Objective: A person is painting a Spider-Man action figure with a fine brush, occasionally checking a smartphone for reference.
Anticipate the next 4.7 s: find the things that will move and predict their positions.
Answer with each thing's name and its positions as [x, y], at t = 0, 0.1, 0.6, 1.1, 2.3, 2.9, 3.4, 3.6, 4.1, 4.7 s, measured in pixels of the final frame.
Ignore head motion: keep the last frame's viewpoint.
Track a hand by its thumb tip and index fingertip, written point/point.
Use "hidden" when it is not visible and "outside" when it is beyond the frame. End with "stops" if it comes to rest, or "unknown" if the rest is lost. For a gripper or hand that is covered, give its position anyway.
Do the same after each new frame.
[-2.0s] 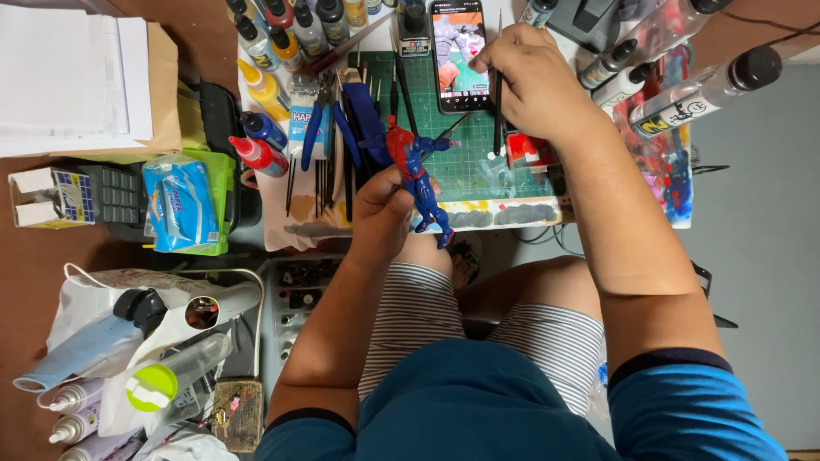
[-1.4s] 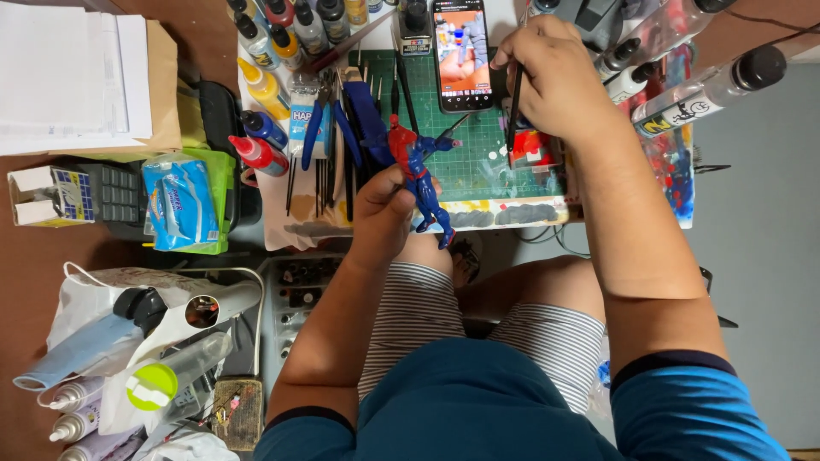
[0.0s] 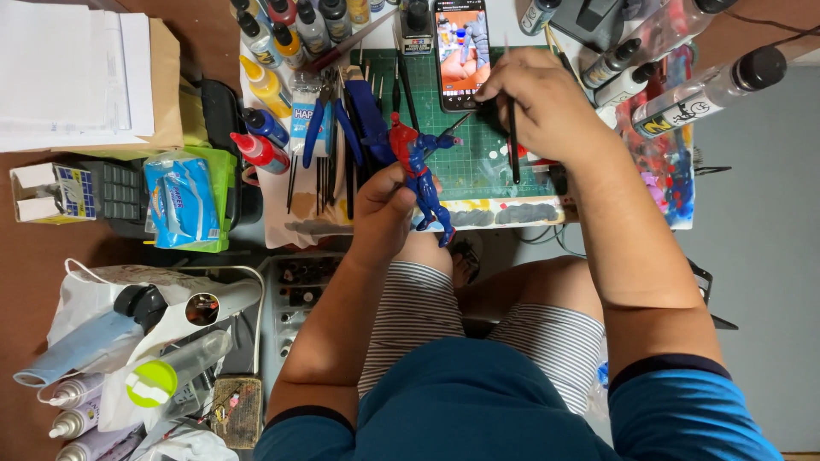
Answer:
red and blue Spider-Man action figure: [415, 168] [415, 168] [390, 189] [343, 202] [350, 204] [400, 184] [474, 202] [503, 205] [554, 220] [571, 244]
black-handled fine paintbrush: [512, 122] [521, 116] [453, 174] [437, 195] [432, 205] [544, 239] [643, 321] [668, 332] [708, 360] [713, 363]
left hand: [409, 194]/[428, 184] [409, 194]/[427, 186] [388, 217]/[402, 202] [346, 229]/[355, 221] [348, 234]/[360, 228] [395, 211]/[398, 207] [465, 233]/[465, 222] [495, 237]/[490, 224] [537, 241]/[536, 230] [549, 262]/[542, 241]
right hand: [509, 98]/[486, 97] [521, 88]/[496, 90] [448, 156]/[442, 154] [429, 171]/[425, 172] [417, 187]/[415, 184] [526, 206]/[533, 199] [635, 292]/[620, 277] [666, 303]/[638, 287] [713, 324]/[681, 303] [719, 325]/[690, 302]

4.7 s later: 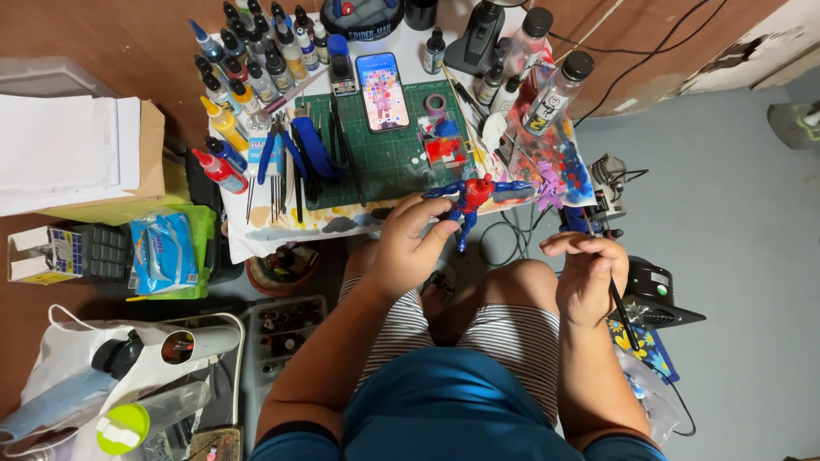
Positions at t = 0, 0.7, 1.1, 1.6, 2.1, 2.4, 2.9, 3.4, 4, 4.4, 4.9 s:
red and blue Spider-Man action figure: [469, 204] [414, 199] [384, 197] [385, 196] [401, 205] [428, 218] [445, 226] [446, 222] [431, 206] [452, 214] [460, 222]
black-handled fine paintbrush: [615, 295] [597, 232] [503, 153] [485, 149] [559, 166] [609, 249] [604, 276] [612, 280] [626, 276] [613, 273] [595, 274]
left hand: [455, 222]/[447, 205] [415, 212]/[402, 197] [379, 210]/[371, 197] [378, 209]/[369, 196] [386, 212]/[378, 202] [379, 218]/[399, 216] [404, 217]/[415, 223] [406, 217]/[419, 222] [423, 232]/[424, 223] [443, 243]/[449, 235] [452, 249]/[454, 242]
right hand: [611, 261]/[585, 248] [559, 203]/[562, 205] [480, 151]/[477, 145] [459, 151]/[459, 145] [528, 159]/[526, 154] [562, 248]/[570, 237] [552, 268]/[553, 259] [561, 270]/[561, 262] [581, 263]/[589, 254] [565, 258]/[574, 249] [545, 255]/[548, 249]

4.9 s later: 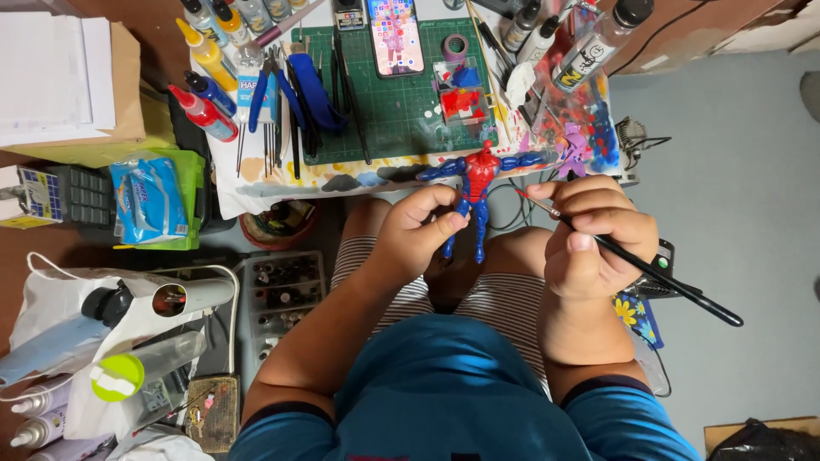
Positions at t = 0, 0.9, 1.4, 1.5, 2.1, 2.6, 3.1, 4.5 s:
black-handled fine paintbrush: [630, 257] [611, 268] [610, 267] [608, 269] [602, 266] stops
right hand: [576, 232]/[578, 225] [560, 242]/[559, 232] [565, 239]/[563, 234] [560, 238]/[560, 233] [555, 235]/[554, 227] stops

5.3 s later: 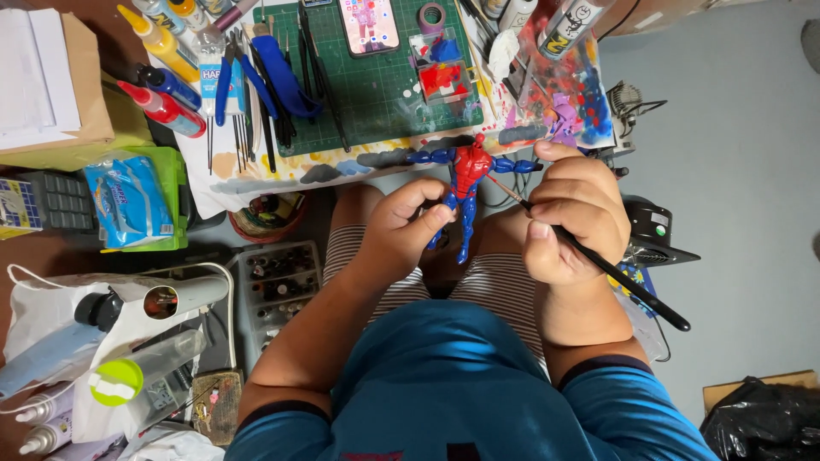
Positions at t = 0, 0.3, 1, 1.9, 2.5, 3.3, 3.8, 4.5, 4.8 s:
red and blue Spider-Man action figure: [466, 182] [466, 182] [465, 182] [464, 182] [462, 180] [340, 150] [362, 155] [416, 185] [417, 185]
black-handled fine paintbrush: [589, 251] [585, 249] [586, 250] [592, 252] [595, 253] [504, 52] [536, 64] [548, 225] [541, 219]
small clear palette with red and blue paint: [441, 65] [441, 65] [441, 65] [441, 65] [441, 65] [434, 68] [431, 74] [425, 71] [425, 71]
left hand: [451, 203]/[457, 201] [450, 205]/[455, 200] [451, 205]/[456, 202] [451, 205]/[454, 203] [449, 203]/[454, 202] [343, 185]/[351, 177] [361, 193]/[368, 182] [403, 223]/[410, 218] [403, 223]/[410, 219]
right hand: [536, 220]/[534, 211] [532, 219]/[529, 212] [533, 221]/[530, 212] [538, 222]/[537, 213] [545, 228]/[546, 220] [479, 62]/[474, 66] [511, 62]/[502, 59] [491, 205]/[495, 201] [485, 198]/[487, 192]

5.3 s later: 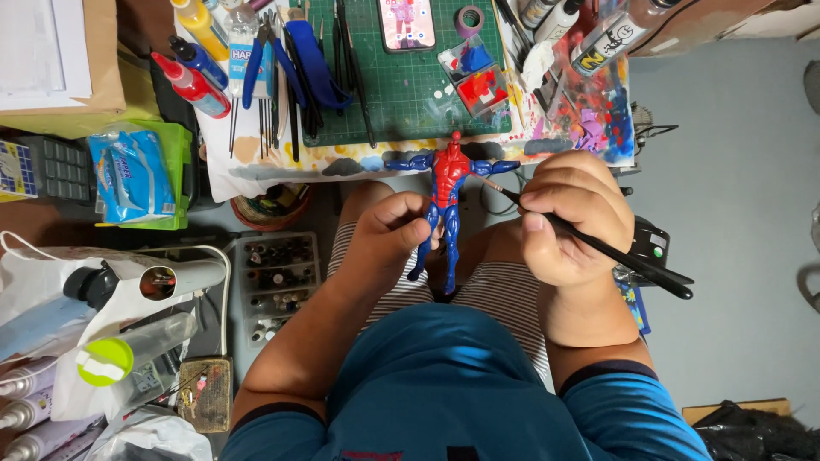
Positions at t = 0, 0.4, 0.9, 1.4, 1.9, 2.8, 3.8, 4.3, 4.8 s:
right hand: [524, 208]/[522, 204] [532, 210]/[531, 204] [529, 208]/[527, 204] [533, 212]/[533, 205] [527, 214]/[525, 208] [526, 214]/[521, 210] [527, 215]/[520, 213] [532, 217]/[528, 212] [537, 220]/[533, 216]

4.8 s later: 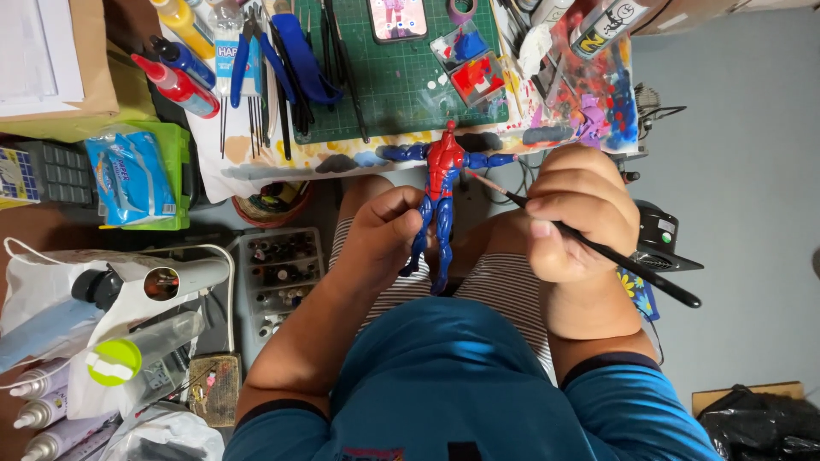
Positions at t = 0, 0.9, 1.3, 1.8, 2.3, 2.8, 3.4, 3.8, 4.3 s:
red and blue Spider-Man action figure: [442, 179] [449, 189] [449, 189] [450, 189] [452, 189] [452, 191] [454, 199] stops
black-handled fine paintbrush: [584, 238] [594, 237] [590, 239] [592, 240] [596, 242] [596, 246] [615, 254] [607, 252] [619, 254]
left hand: [421, 220]/[434, 219] [442, 218]/[438, 218] stops
right hand: [531, 215]/[528, 211] [542, 211]/[543, 207] [536, 211]/[536, 209] [539, 218]/[539, 212] [547, 220]/[544, 214] [546, 223]/[544, 219] [558, 236]/[559, 233] [552, 232]/[551, 228] [565, 234]/[565, 228]

